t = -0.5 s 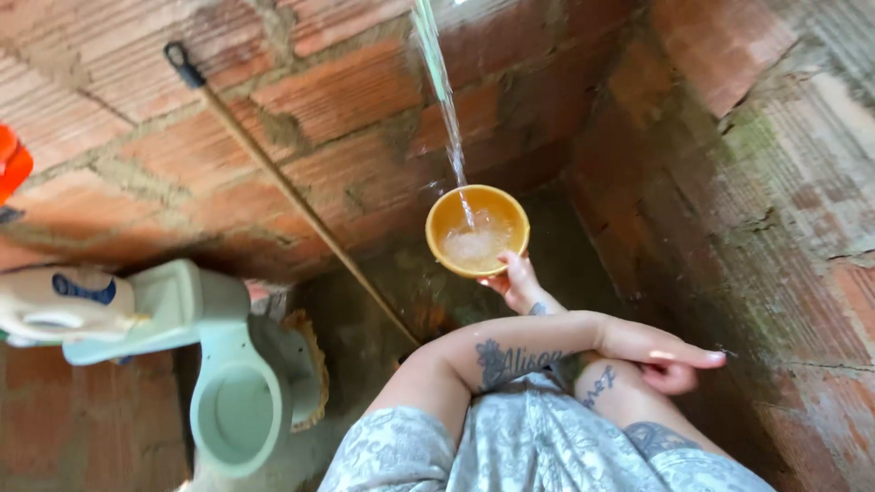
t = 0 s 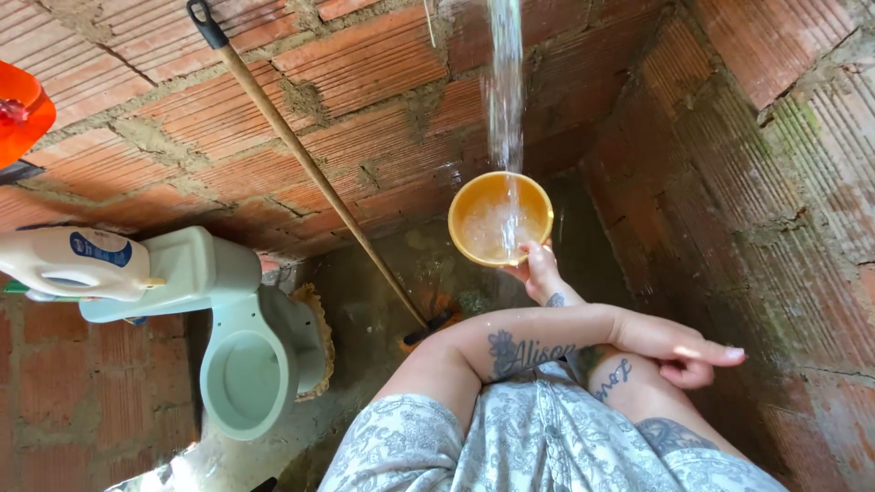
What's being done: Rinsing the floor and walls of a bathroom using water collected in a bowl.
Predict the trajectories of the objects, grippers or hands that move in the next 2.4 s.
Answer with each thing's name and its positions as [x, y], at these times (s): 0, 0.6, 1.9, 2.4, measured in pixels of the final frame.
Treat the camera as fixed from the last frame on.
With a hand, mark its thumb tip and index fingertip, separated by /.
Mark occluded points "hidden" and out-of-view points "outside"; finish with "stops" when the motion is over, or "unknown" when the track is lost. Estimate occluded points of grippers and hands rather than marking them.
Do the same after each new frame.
yellow plastic bowl: [500, 219] [510, 257] [501, 254] [498, 265]
left hand: [735, 360]/[668, 366] [742, 411]/[702, 462] [545, 318]/[557, 309] [463, 289]/[475, 289]
right hand: [523, 243]/[529, 232] [527, 285]/[534, 269] [524, 282]/[521, 276] [525, 289]/[519, 276]

